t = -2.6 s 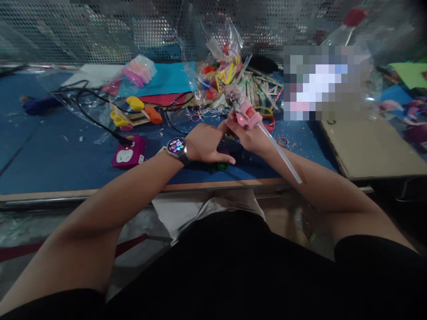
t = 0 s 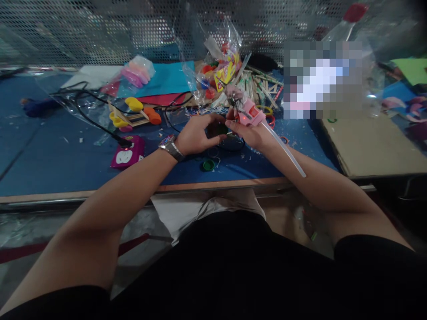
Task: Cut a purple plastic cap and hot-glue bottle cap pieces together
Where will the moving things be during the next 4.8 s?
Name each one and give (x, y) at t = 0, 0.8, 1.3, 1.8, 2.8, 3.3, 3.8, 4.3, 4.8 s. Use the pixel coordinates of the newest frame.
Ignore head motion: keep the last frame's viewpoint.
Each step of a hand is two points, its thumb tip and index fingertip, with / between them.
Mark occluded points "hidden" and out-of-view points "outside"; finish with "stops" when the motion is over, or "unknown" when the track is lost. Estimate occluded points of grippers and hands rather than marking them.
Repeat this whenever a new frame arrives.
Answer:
pink hot glue gun: (246, 108) (243, 111) (266, 95) (274, 92) (253, 108) (254, 107) (254, 106) (253, 103) (249, 110)
green bottle cap: hidden (219, 128) (219, 129) (215, 124) (205, 108) (205, 108) (206, 106) (207, 104) (209, 106)
left hand: (225, 138)/(225, 125) (228, 134)/(221, 123) (227, 137)/(222, 126) (226, 134)/(219, 121) (216, 115)/(212, 104) (206, 102)/(212, 104) (208, 107)/(211, 103) (213, 112)/(210, 101) (215, 118)/(211, 100)
right hand: (221, 123)/(231, 120) (221, 122)/(230, 123) (245, 96)/(248, 105) (252, 87)/(257, 100) (235, 113)/(242, 121) (239, 118)/(244, 122) (251, 95)/(244, 114) (239, 101)/(240, 115) (228, 118)/(242, 123)

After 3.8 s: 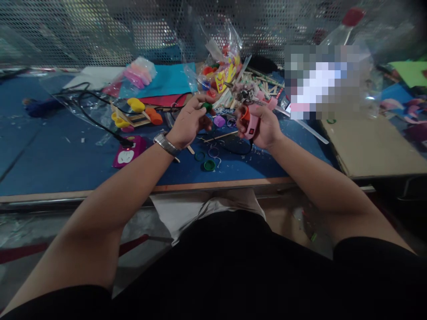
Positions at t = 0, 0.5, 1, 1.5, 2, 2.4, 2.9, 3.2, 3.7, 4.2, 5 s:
pink hot glue gun: (255, 107) (254, 104) (250, 111) stops
left hand: (209, 108)/(212, 104) (214, 112)/(211, 102) (216, 119)/(212, 101) (214, 122)/(212, 101) (215, 123)/(213, 102) (214, 123)/(213, 101) (215, 123)/(212, 102) (214, 122)/(212, 102) (213, 121)/(212, 102) stops
right hand: (252, 96)/(244, 115) (240, 102)/(240, 116) (229, 119)/(243, 124) (228, 122)/(244, 125) (227, 121)/(243, 127) (228, 123)/(243, 126) (230, 123)/(244, 127) (228, 124)/(244, 127) (230, 124)/(244, 128) stops

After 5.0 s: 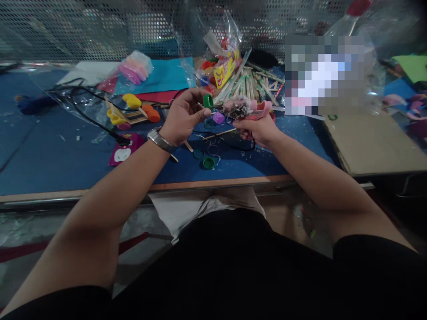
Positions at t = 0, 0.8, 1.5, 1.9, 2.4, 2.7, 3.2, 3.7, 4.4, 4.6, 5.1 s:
left hand: (210, 116)/(208, 97) (208, 116)/(207, 96) (206, 112)/(205, 94) (204, 112)/(205, 93) (204, 111)/(204, 93) (207, 112)/(208, 95) (207, 115)/(206, 96) (205, 112)/(205, 94) (204, 107)/(205, 94) stops
right hand: (228, 124)/(244, 125) (229, 125)/(236, 123) (230, 126)/(240, 124) (231, 125)/(241, 124) (230, 126)/(242, 124) (229, 127)/(240, 124) (230, 127)/(240, 125) (231, 126)/(240, 124) (231, 126)/(242, 124) (231, 125)/(244, 124) (230, 125)/(245, 122)

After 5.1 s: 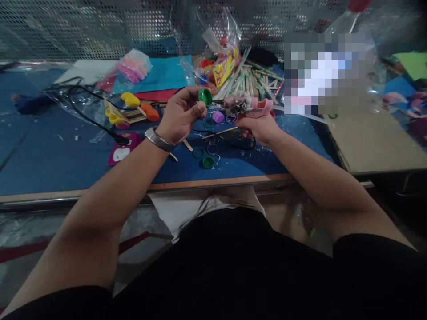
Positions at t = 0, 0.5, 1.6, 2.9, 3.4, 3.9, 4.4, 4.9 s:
green bottle cap: (205, 96) (206, 98) (209, 103) stops
left hand: (203, 107)/(205, 93) (202, 106)/(203, 98) (208, 108)/(208, 101) (208, 111)/(208, 107) stops
right hand: (229, 123)/(245, 121) (229, 123)/(246, 121) (229, 115)/(243, 119) stops

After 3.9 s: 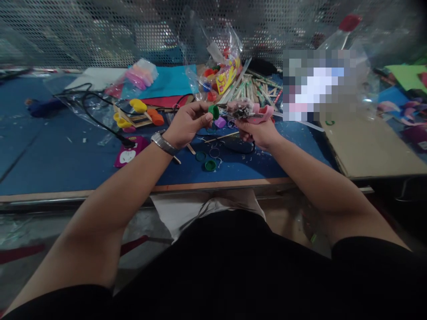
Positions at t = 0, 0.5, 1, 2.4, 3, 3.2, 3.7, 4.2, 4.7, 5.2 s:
green bottle cap: (213, 112) (213, 111) (213, 110) (211, 109) (210, 109) (210, 108) (210, 106) (209, 105) (208, 104) (200, 95)
left hand: (213, 116)/(211, 116) (212, 117)/(211, 114) (211, 115)/(210, 113) (208, 113)/(207, 112) (208, 112)/(206, 111) (208, 113)/(205, 111) (205, 112)/(205, 108) (205, 112)/(205, 107) (204, 112)/(205, 105) (200, 104)/(197, 92)

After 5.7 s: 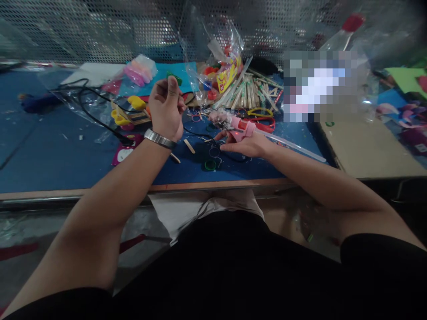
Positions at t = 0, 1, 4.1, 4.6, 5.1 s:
pink hot glue gun: (236, 125) (255, 100) hidden (252, 107) (255, 106)
green bottle cap: (175, 81) (195, 90) (218, 117) stops
green bottle cap: (210, 165) (232, 115) hidden (227, 118) (228, 117)
left hand: (168, 80)/(174, 87) (196, 91)/(192, 94) (219, 130)/(213, 117) stops
right hand: (217, 149)/(217, 141) (226, 120)/(234, 113) unknown

